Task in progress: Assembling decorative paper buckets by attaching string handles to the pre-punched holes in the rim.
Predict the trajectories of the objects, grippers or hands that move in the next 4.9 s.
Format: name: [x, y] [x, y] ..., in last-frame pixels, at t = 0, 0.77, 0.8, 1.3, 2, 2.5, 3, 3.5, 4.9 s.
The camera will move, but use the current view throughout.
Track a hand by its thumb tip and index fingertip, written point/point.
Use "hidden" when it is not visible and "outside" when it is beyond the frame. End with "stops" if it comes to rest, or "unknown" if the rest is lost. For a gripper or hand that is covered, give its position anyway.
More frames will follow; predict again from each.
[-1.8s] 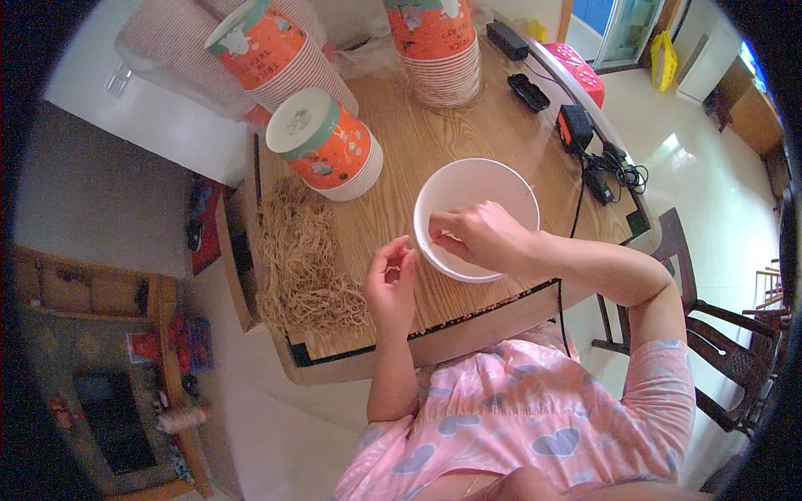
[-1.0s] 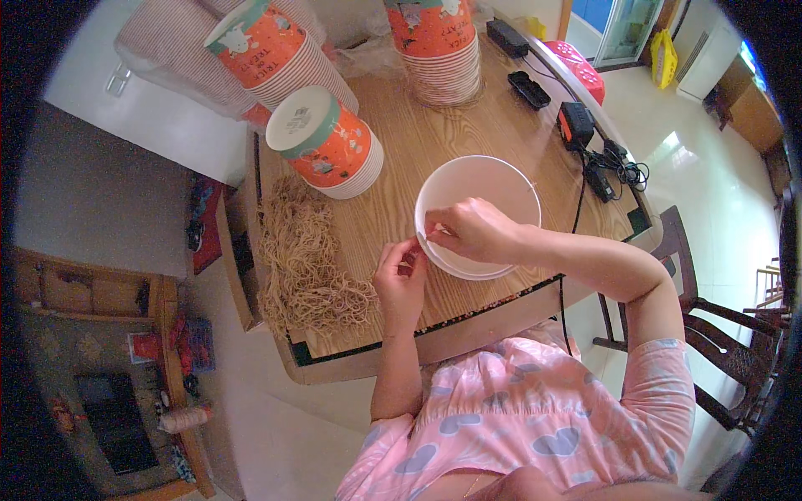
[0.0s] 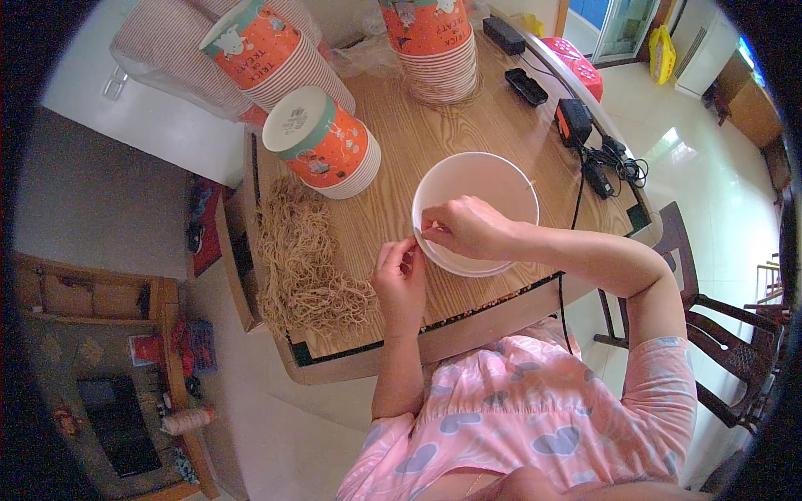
paper bucket with white interior: [475, 213] [465, 201] [463, 201] [470, 203] [479, 206] [491, 207] [492, 208] [484, 210] [432, 210]
piece of tan twine: [430, 227] [477, 256] [478, 256] [481, 256] [488, 223] [487, 202] [493, 206] [490, 189] [425, 238]
left hand: [418, 249]/[415, 241] [483, 296]/[481, 291] [486, 296]/[484, 290] [479, 291]/[477, 283] [483, 269]/[486, 264] [494, 280]/[496, 275] [505, 300]/[504, 298] [502, 257]/[495, 229] [476, 278]/[479, 270]
right hand: [431, 234]/[433, 229] [493, 281]/[484, 269] [493, 279]/[487, 268] [493, 290]/[483, 280] [529, 289]/[516, 275] [496, 325]/[467, 317] [507, 295]/[509, 286] [497, 294]/[493, 283] [493, 269]/[492, 263]

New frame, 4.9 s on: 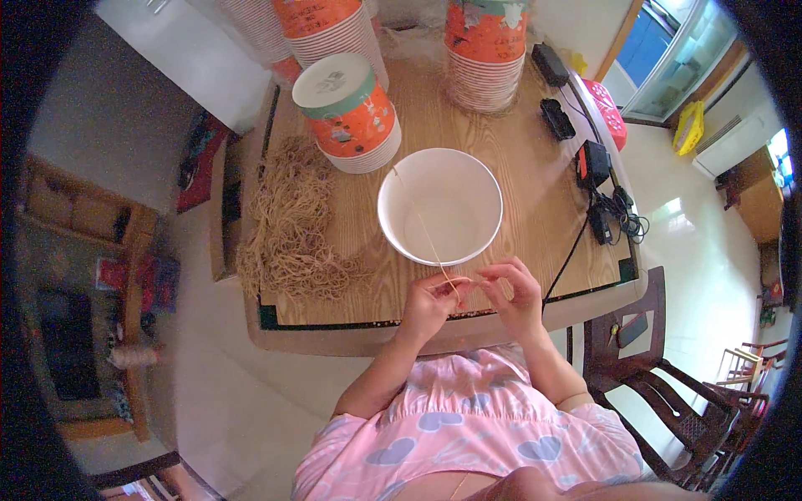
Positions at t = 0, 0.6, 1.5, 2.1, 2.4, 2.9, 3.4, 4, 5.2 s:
paper bucket with white interior: [440, 208] [451, 197] [466, 254] [473, 255] stops
piece of tan twine: [426, 233] [440, 233] [505, 233] stops
left hand: [465, 285]/[470, 279] [462, 263]/[465, 242] [460, 327]/[465, 316] [466, 325]/[471, 317] stops
right hand: [485, 281]/[485, 275] [511, 246]/[512, 238] [500, 303]/[491, 289] [508, 303]/[503, 293] [506, 307]/[508, 296] [506, 306]/[505, 297] [508, 306]/[501, 298] stops

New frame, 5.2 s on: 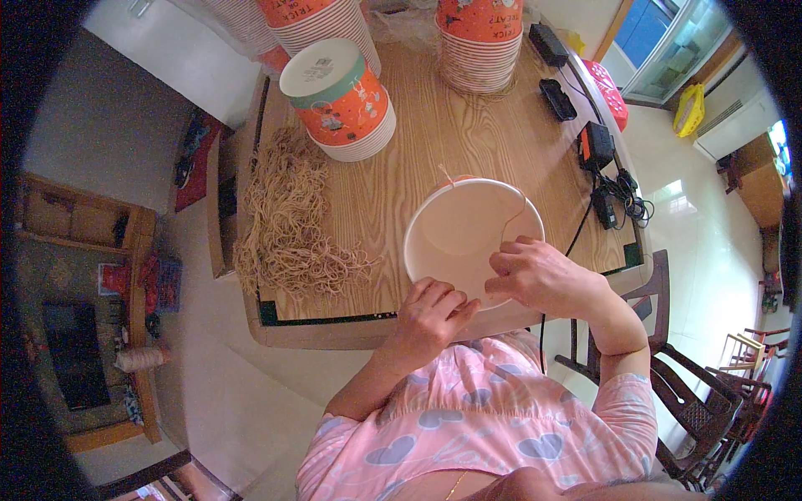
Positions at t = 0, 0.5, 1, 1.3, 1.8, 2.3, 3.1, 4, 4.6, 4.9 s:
paper bucket with white interior: [474, 240] [474, 237] [477, 235] [478, 235] [474, 218] [472, 200] [470, 214] [468, 202] stops
piece of tan twine: [505, 223] [506, 221] [508, 219] [509, 220] [500, 210] [491, 192] [499, 216] [456, 206] [459, 186] [458, 199]
left hand: [465, 316]/[474, 305] [465, 315]/[473, 300] [465, 314]/[474, 301] [464, 314]/[471, 301] [457, 292]/[467, 278] [476, 269]/[484, 272] [480, 289]/[483, 281] [481, 288]/[481, 281] [471, 260]/[477, 254] [477, 268]/[470, 257]
right hand: [507, 298]/[500, 290] [502, 300]/[500, 290] [505, 294]/[507, 286] [500, 296]/[504, 288] [498, 296]/[497, 287] [495, 268]/[484, 258] [489, 323]/[473, 319] [488, 282]/[486, 274] [482, 277]/[480, 272] [478, 282]/[474, 274]

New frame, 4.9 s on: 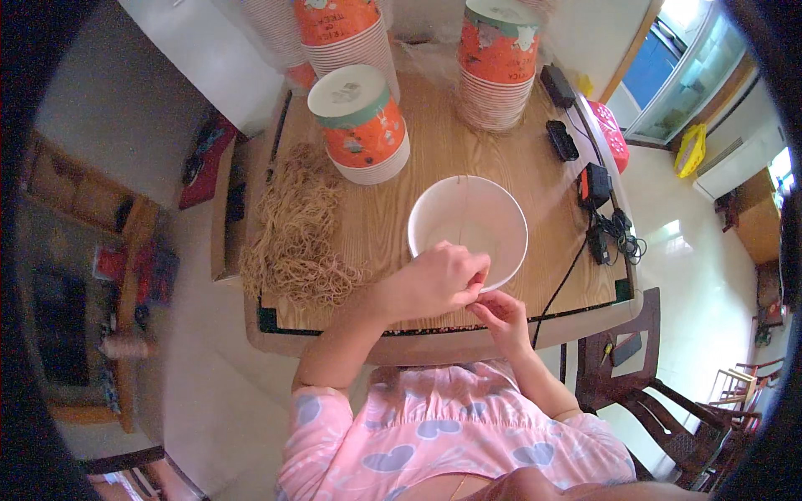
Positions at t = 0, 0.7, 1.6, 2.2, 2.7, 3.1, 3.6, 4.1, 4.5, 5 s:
paper bucket with white interior: [467, 230] [471, 236] [479, 236] [481, 232] [483, 235] [496, 229] [487, 233] [487, 233] [479, 237] [478, 239]
piece of tan twine: [462, 228] [460, 238] [464, 240] [464, 237] [461, 246] [476, 242] [483, 241] [480, 239] [466, 242] [462, 243]
left hand: [476, 292]/[470, 281] [466, 299]/[469, 292] [473, 302]/[474, 298] [468, 298]/[471, 293] [473, 304]/[473, 297] [466, 294]/[469, 294] [463, 294]/[463, 284] [470, 300]/[467, 295] [470, 323]/[474, 312] [469, 319]/[472, 310]
right hand: [474, 307]/[471, 299] [474, 306]/[471, 302] [474, 309]/[466, 310] [489, 300]/[487, 295] [480, 311]/[480, 308] [481, 311]/[484, 305] [470, 322]/[472, 316] [478, 318]/[480, 311] [485, 309]/[483, 305] [484, 311]/[486, 306]

